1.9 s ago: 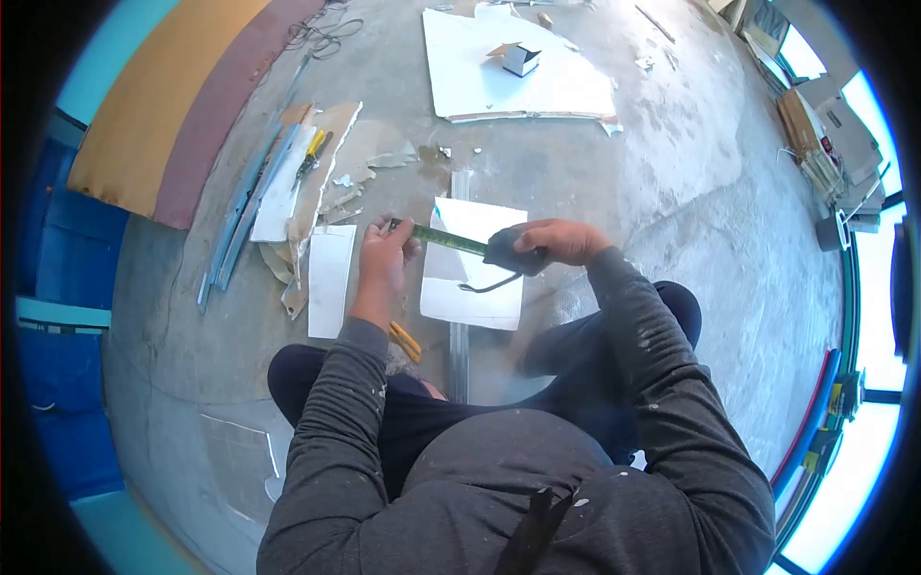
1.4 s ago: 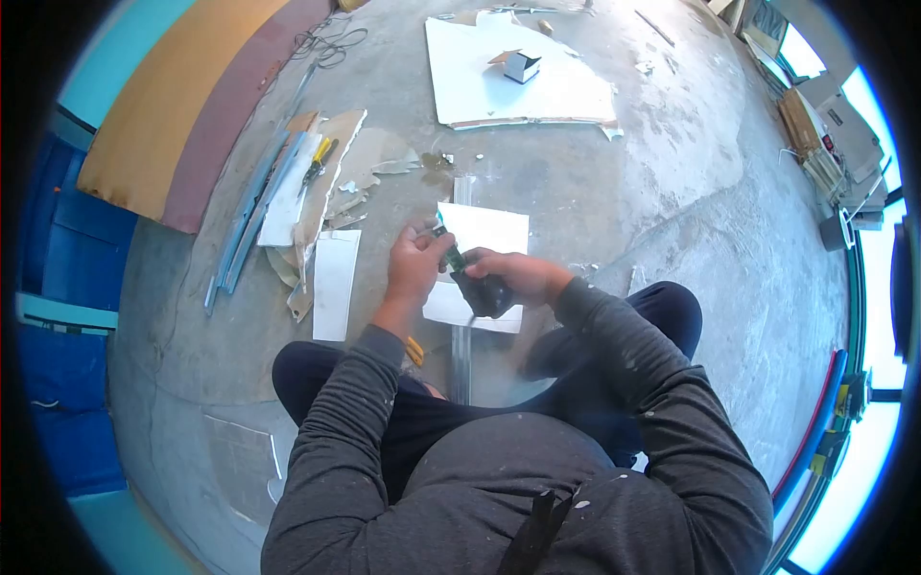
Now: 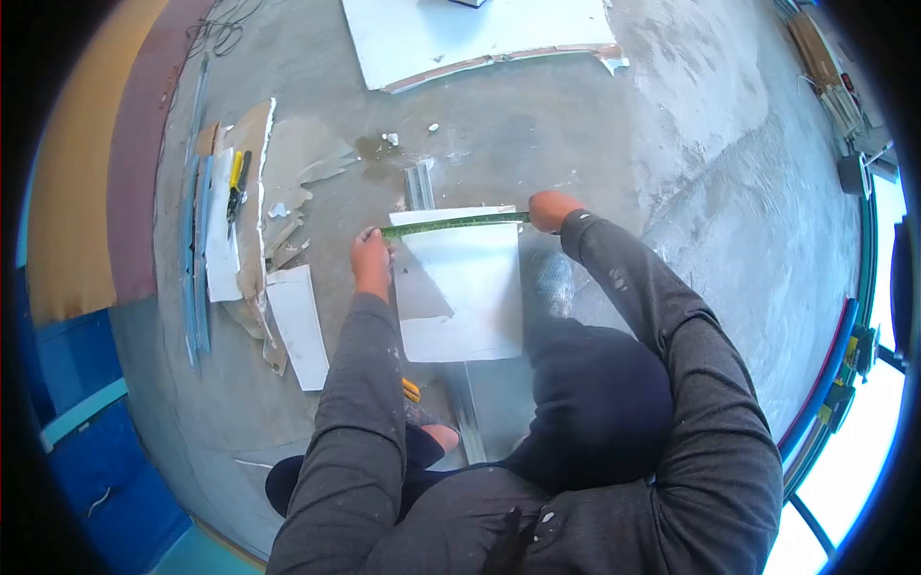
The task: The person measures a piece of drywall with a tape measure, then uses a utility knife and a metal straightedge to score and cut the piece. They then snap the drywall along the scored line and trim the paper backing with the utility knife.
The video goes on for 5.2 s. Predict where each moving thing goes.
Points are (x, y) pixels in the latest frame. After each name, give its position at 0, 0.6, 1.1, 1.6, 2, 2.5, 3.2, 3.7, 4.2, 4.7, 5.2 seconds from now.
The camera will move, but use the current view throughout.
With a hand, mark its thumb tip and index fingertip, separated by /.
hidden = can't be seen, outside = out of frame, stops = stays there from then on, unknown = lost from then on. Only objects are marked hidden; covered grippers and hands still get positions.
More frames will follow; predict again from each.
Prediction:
black tape measure with green blade: (527, 217) (525, 224) (530, 223) (531, 217) (526, 237) (507, 269) (264, 481) (260, 469) (258, 439) (261, 450) (266, 454)
left hand: (377, 230)/(374, 227) (387, 229)/(381, 226) (396, 227)/(390, 227) (390, 225)/(381, 229) (439, 302)/(429, 306) (487, 234)/(468, 210) (215, 478)/(221, 469) (219, 469)/(222, 454) (220, 433)/(226, 419) (223, 443)/(225, 432) (227, 444)/(231, 435)
right hand: (541, 218)/(538, 215) (540, 225)/(537, 221) (543, 224)/(542, 224) (539, 216)/(541, 219) (517, 206)/(508, 214) (493, 253)/(476, 218) unknown

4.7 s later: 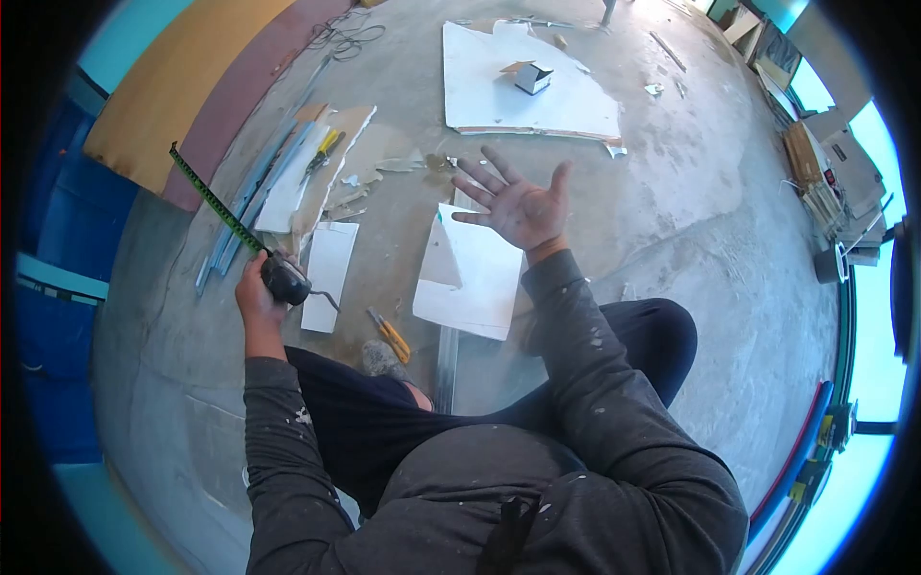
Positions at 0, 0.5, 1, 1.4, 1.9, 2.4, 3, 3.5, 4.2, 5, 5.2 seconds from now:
black tape measure with green blade: (285, 280) (290, 281) (295, 282) (300, 271) (306, 261) (300, 278) (309, 278) (361, 305) (405, 313) (485, 345) (481, 341)
white drywall piece with gray triangular patch: (469, 273) (469, 273) (469, 273) (466, 269) (455, 260) (466, 257) stops
left hand: (261, 252)/(268, 249) (267, 251)/(274, 249) (277, 248)/(284, 247) (286, 238)/(292, 242) (293, 229)/(300, 234) (285, 245)/(292, 247) (289, 244)/(297, 244) (346, 270)/(353, 272) (401, 276)/(410, 280) (484, 320)/(478, 322) (482, 314)/(476, 316)
right hand: (573, 160)/(482, 148) (571, 164)/(486, 153) (460, 196)/(477, 201) (460, 216)/(474, 209) (486, 197)/(493, 217) (520, 226)/(522, 247) (598, 168)/(520, 166) (667, 153)/(548, 146) (670, 159)/(557, 146) (683, 153)/(587, 120) (681, 151)/(595, 123)

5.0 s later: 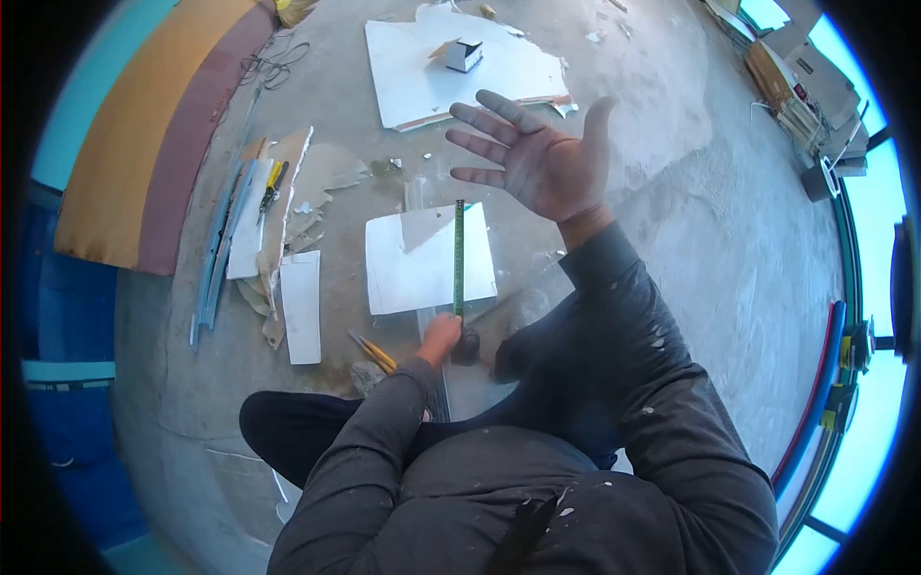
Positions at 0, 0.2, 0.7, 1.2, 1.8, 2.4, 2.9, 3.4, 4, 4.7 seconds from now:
black tape measure with green blade: (465, 345) (462, 341) (461, 341) (481, 323) (491, 334) (493, 335) (482, 306) (443, 307) (449, 308) (483, 235)
left hand: (458, 319)/(453, 322) (456, 314)/(451, 316) (455, 314)/(452, 320) (470, 299)/(473, 306) (481, 306)/(475, 311) (486, 305)/(488, 313) (469, 280)/(471, 280) (421, 286)/(424, 282) (424, 294)/(427, 292) (417, 234)/(421, 238)
right hand: (610, 100)/(478, 96) (611, 97)/(496, 94) (602, 93)/(490, 93) (608, 98)/(494, 93) (601, 99)/(496, 102) (597, 102)/(492, 111) (597, 95)/(487, 106) (602, 99)/(462, 120) (436, 225)/(448, 232) (489, 234)/(496, 241)

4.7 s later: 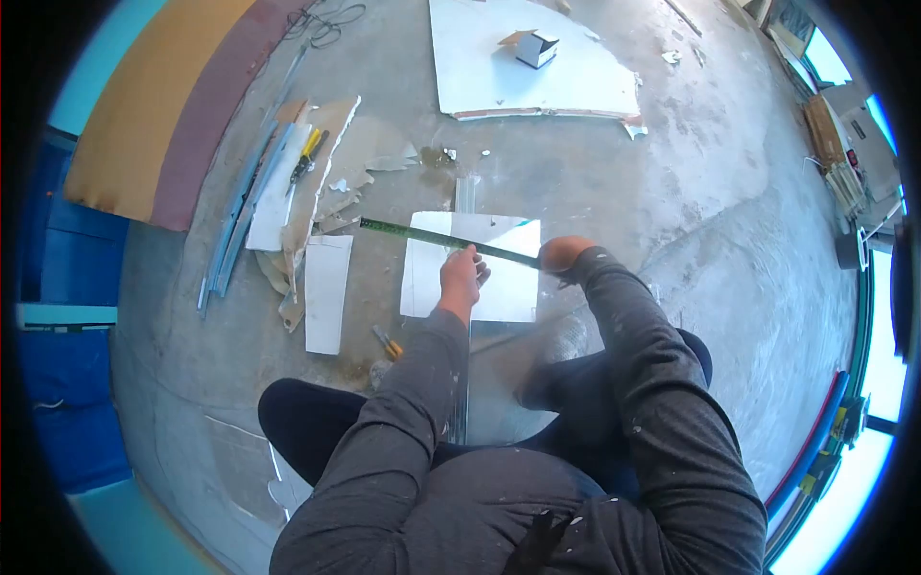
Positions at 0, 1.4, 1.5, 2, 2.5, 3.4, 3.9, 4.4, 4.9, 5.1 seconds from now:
black tape measure with green blade: (543, 263) (572, 228) (572, 229) (564, 260) (580, 311) (565, 320) (566, 319) (583, 319) stops
left hand: (470, 246)/(473, 251) (477, 225)/(482, 234) (476, 226)/(479, 235) (385, 266)/(386, 271) (277, 315)/(279, 308) (302, 309)/(301, 307) (303, 307)/(302, 307) (312, 309)/(307, 307) stops
right hand: (551, 265)/(556, 273) (582, 231)/(582, 230) (582, 232)/(581, 231) (568, 256)/(574, 255) (585, 305)/(588, 304) (574, 314)/(575, 313) (577, 314)/(579, 313) (589, 313)/(589, 310) stops

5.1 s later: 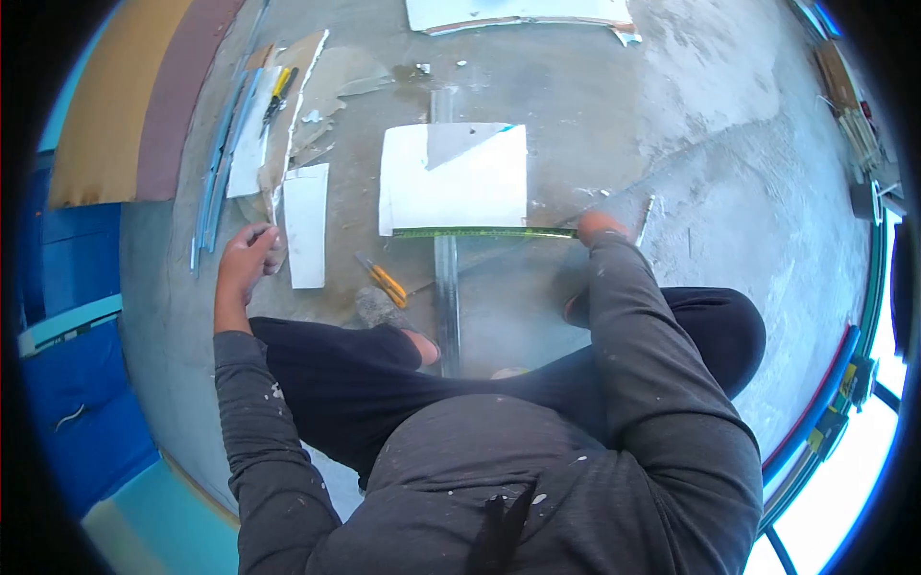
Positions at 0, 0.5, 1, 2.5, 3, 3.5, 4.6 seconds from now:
black tape measure with green blade: (577, 233) (578, 232) (548, 217) (555, 193) (578, 198) (598, 202) (598, 202)
white drywall piece with gray triangular patch: (455, 180) (455, 180) (455, 180) (455, 180) (455, 180) (449, 179) (483, 144)
metal channel straightedge: (446, 262) (446, 262) (446, 262) (446, 262) (446, 262) (446, 262) (400, 231)
left hand: (272, 230)/(274, 232) (274, 229)/(274, 230) (283, 223)/(282, 222) (338, 291)/(317, 272) (349, 282)/(331, 271) (426, 265)/(407, 256) (419, 256)/(395, 251)
right hand: (589, 225)/(591, 225) (587, 225)/(590, 225) (522, 202)/(531, 205) (529, 199)/(548, 168) (569, 206)/(592, 183) (444, 134)/(463, 124) (492, 97)/(509, 90)

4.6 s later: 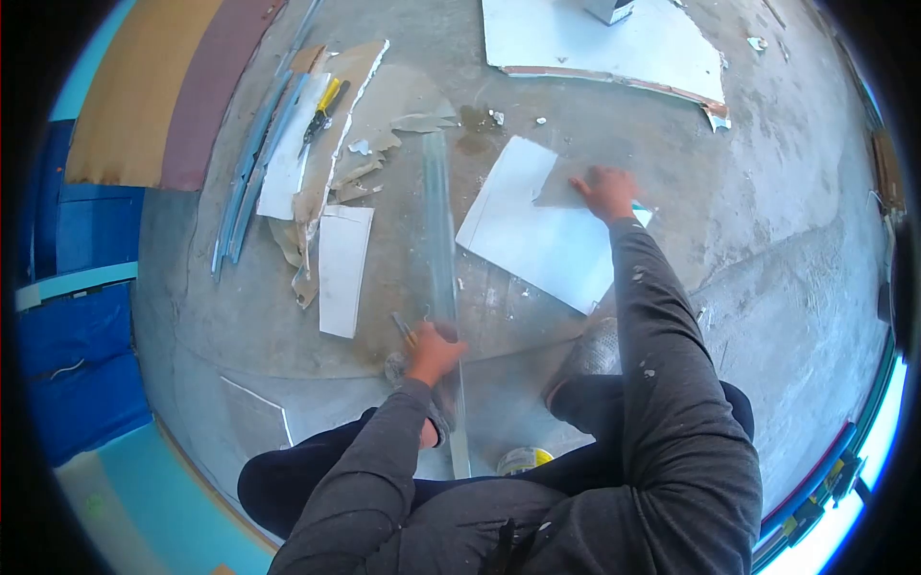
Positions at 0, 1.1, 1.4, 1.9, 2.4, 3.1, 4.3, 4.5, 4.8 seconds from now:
metal channel straightedge: (443, 302) (486, 287) (481, 288) (487, 291) (488, 293) (491, 287) (488, 291) (487, 297) (487, 285)
yellow-orange utility knife: (406, 333) (406, 333) (406, 333) (406, 333) (406, 333) (406, 333) (406, 333) (405, 331) (427, 287)
left hand: (463, 343)/(437, 328) (485, 333)/(459, 298) (484, 335)/(452, 299) (469, 278)/(447, 258) (469, 311)/(462, 296) (467, 309)/(466, 295) (448, 303)/(435, 294) (414, 329)/(395, 329) (426, 290)/(415, 280)
right hand: (573, 181)/(591, 173) (488, 239)/(494, 191) (481, 241)/(492, 193) (483, 250)/(492, 198) (479, 253)/(482, 202) (481, 251)/(486, 202) (483, 260)/(485, 201) stops

